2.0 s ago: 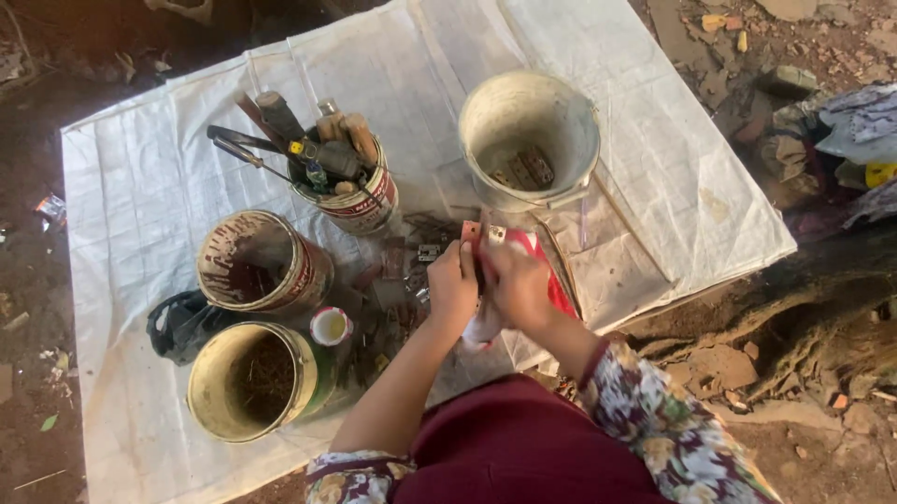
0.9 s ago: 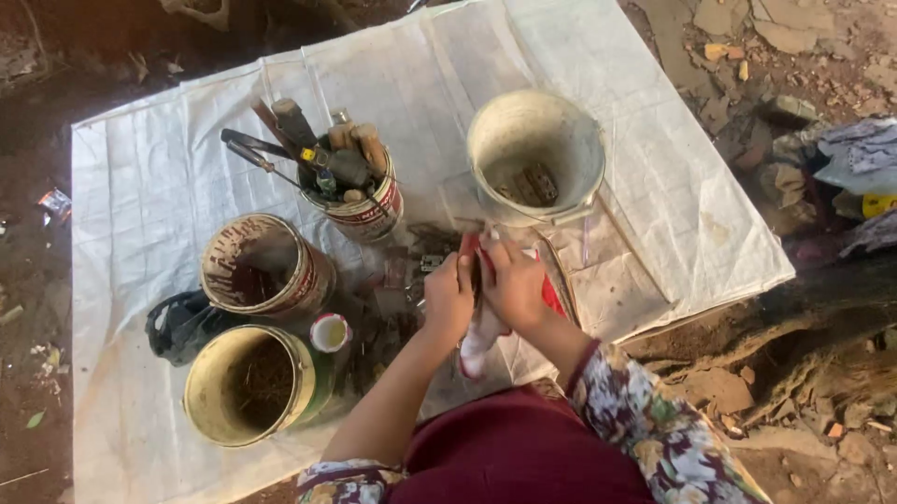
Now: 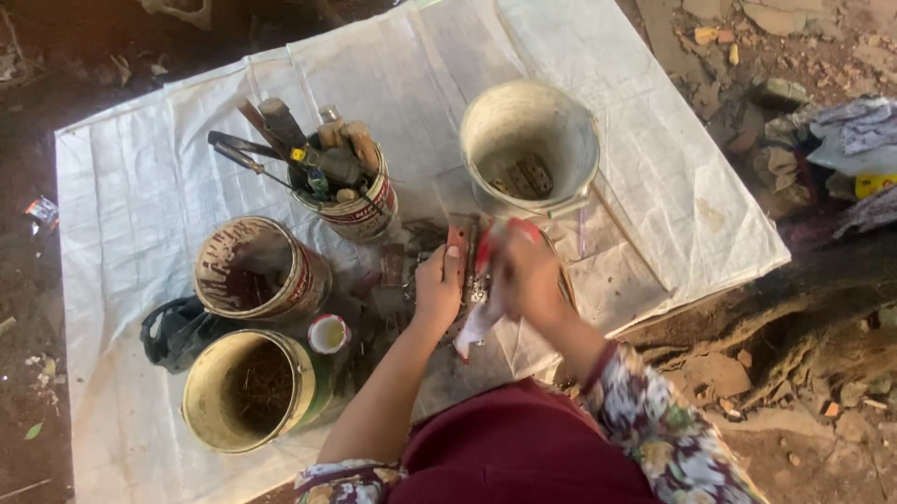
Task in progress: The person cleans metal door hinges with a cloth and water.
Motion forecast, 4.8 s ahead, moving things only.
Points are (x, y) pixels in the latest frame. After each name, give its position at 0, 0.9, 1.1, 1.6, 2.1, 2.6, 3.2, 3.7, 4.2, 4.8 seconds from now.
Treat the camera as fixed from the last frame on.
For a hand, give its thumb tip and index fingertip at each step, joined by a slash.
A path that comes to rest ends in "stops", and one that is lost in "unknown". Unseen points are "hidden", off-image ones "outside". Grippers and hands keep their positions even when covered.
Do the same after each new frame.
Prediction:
red and cream metal door hinge: (469, 252) (446, 229) (435, 238) (440, 239) (488, 229) (500, 243) (471, 243) (470, 254) (457, 246) (457, 244)
red and white cloth: (495, 283) (524, 284) (495, 289) (495, 296) (507, 297) (532, 299) (490, 275) (503, 274) (493, 285) (517, 281)
left hand: (455, 247)/(461, 250) (427, 229)/(440, 233) (411, 235)/(422, 240) (417, 240)/(429, 243) (444, 251)/(418, 209) (499, 228)/(481, 173) (468, 233)/(482, 235) (463, 243)/(476, 244) (452, 240)/(466, 250) (439, 240)/(456, 256)
right hand: (496, 253)/(489, 236) (481, 282)/(474, 257) (505, 272)/(498, 253) (521, 278)/(506, 244) (524, 235)/(521, 229) (531, 245)/(523, 231) (493, 250)/(488, 218) (493, 247)/(481, 211) (472, 242)/(464, 213) (470, 287)/(463, 267)

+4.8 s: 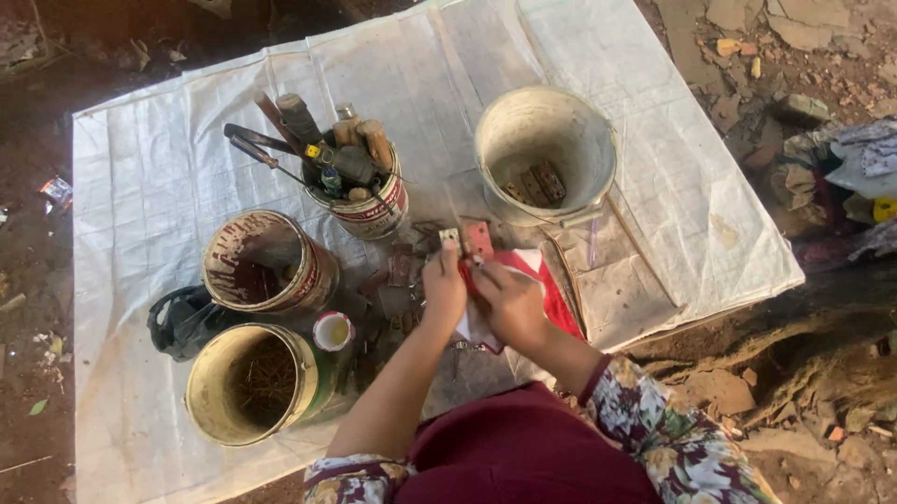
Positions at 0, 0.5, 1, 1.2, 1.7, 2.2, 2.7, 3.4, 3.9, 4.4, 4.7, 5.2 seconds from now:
red and white cloth: (527, 288) (497, 296) (493, 291) (512, 294) (515, 292) (492, 303) (497, 290) (490, 305) (500, 293) (495, 281) (501, 294) (500, 268)
right hand: (479, 293)/(473, 273) (483, 268)/(477, 237) (484, 233)/(482, 210) (491, 296)/(478, 260) (488, 296)/(476, 263) (492, 280)/(473, 239) (490, 257)/(479, 223) (491, 272)/(474, 249) (500, 245)/(490, 212) (490, 282)/(486, 246) (500, 253)/(490, 214) (492, 281)/(494, 241)

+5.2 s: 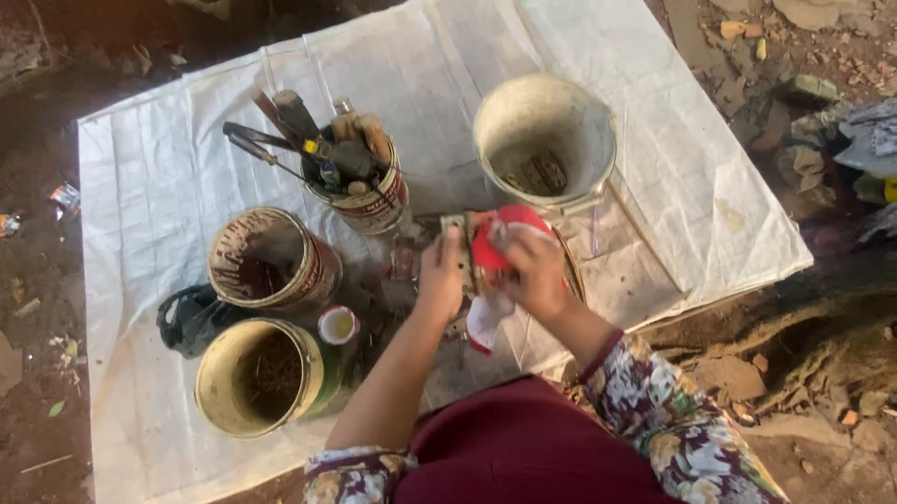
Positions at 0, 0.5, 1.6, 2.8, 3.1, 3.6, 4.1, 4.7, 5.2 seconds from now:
red and cream metal door hinge: (465, 248) (458, 244) (470, 262) (471, 260) (458, 246) (447, 226) (452, 256) (454, 242) (466, 239)
red and white cloth: (502, 262) (513, 276) (491, 291) (496, 296) (506, 290) (504, 272) (502, 281) (486, 288) (504, 287)
left hand: (451, 232)/(470, 250) (441, 231)/(459, 237) (452, 236)/(466, 241) (455, 234)/(467, 239) (443, 234)/(448, 248) (438, 229)/(445, 230) (457, 252)/(461, 259) (455, 240)/(460, 252) (453, 247)/(460, 255)
right hand: (495, 276)/(495, 235) (503, 307)/(483, 276) (494, 255)/(482, 217) (495, 250)/(485, 216) (482, 312)/(475, 284) (463, 251)/(460, 232) (474, 269)/(468, 245) (478, 237)/(472, 216) (477, 265)/(470, 232)

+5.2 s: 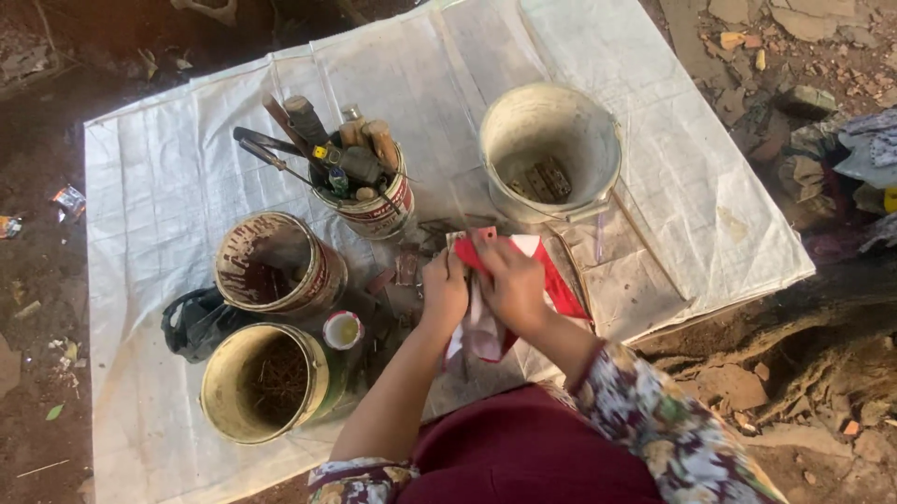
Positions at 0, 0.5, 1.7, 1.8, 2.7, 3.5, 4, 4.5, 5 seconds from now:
red and cream metal door hinge: (469, 242) (474, 261) (461, 262) (460, 260) (435, 233) (434, 233) (435, 237) (414, 226) (417, 225)
red and white cloth: (507, 290) (532, 276) (518, 263) (497, 249) (499, 254) (506, 267) (507, 265) (501, 272) (505, 278)
left hand: (456, 250)/(462, 258) (452, 242)/(467, 238) (438, 244)/(444, 240) (443, 237)/(458, 238) (415, 220)/(424, 212) (399, 226)/(414, 215) (412, 233)/(428, 227) (381, 229)/(393, 213) (382, 227)/(390, 210)
right hand: (480, 267)/(474, 235) (563, 215)/(561, 208) (541, 237)/(519, 202) (506, 258)/(494, 225) (493, 269)/(478, 240) (492, 306)/(478, 279) (494, 283)/(475, 258) (502, 289)/(500, 279) (510, 295)/(485, 266)

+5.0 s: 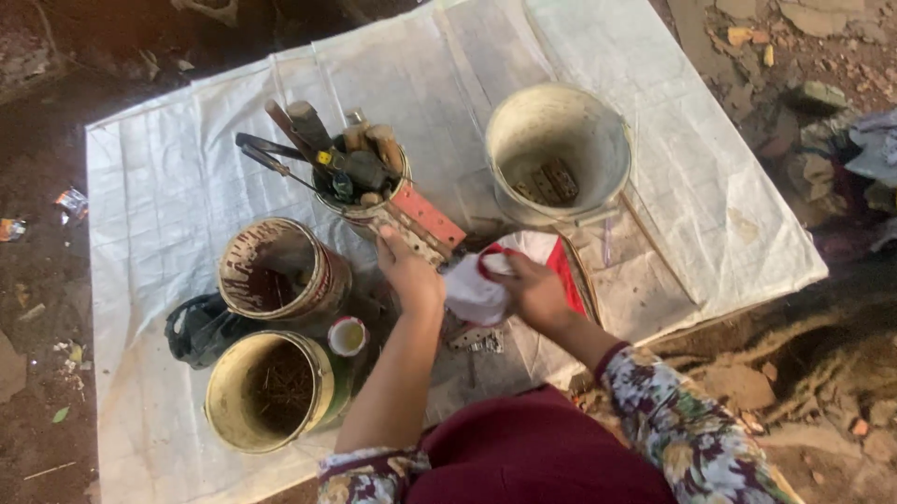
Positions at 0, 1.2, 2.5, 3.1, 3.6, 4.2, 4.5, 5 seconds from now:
red and cream metal door hinge: (418, 227) (431, 218) (461, 247) (453, 254) (449, 259) (500, 216) (491, 219) (464, 239)
red and white cloth: (507, 279) (531, 276) (524, 270) (501, 276) (521, 263) (494, 266) (488, 259) (506, 250)
left hand: (382, 230)/(390, 212) (406, 229)/(428, 221) (444, 236)/(451, 236) (435, 237)/(443, 237) (434, 240)/(447, 242) (453, 235)/(430, 212) (477, 241)/(489, 228) (455, 235)/(429, 220)
right hand: (512, 296)/(487, 267) (466, 256)/(474, 230) (489, 248)/(479, 221) (494, 246)/(491, 220) (487, 280)/(467, 238) (513, 214)/(516, 217) (513, 218)/(515, 213) (527, 224)/(525, 220)

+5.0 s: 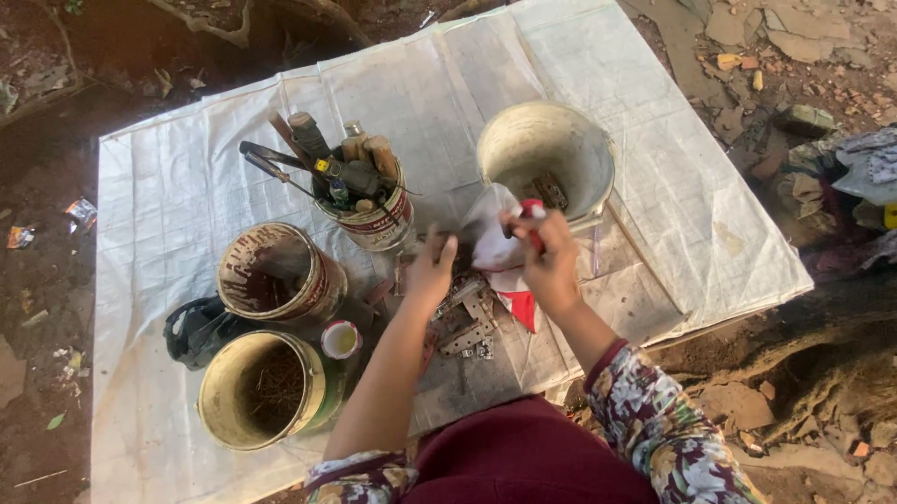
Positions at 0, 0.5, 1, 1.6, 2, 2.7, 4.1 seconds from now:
red and cream metal door hinge: (465, 244) (449, 249) (460, 254) (450, 249) (455, 239) (456, 259) (445, 241)
red and white cloth: (503, 251) (511, 257) (515, 256) (513, 256) (512, 267) (501, 263) (501, 276)
left hand: (456, 239)/(433, 226) (398, 222)/(463, 220) (422, 229)/(480, 225) (419, 230)/(468, 220) (421, 231)/(473, 218) (419, 242)/(461, 232) (412, 238)/(456, 219)
right hand: (524, 227)/(522, 222) (523, 244)/(527, 201) (521, 253)/(505, 221) (478, 278)/(458, 248) (474, 281)/(457, 253) (492, 276)/(478, 246) (454, 302)/(453, 271)

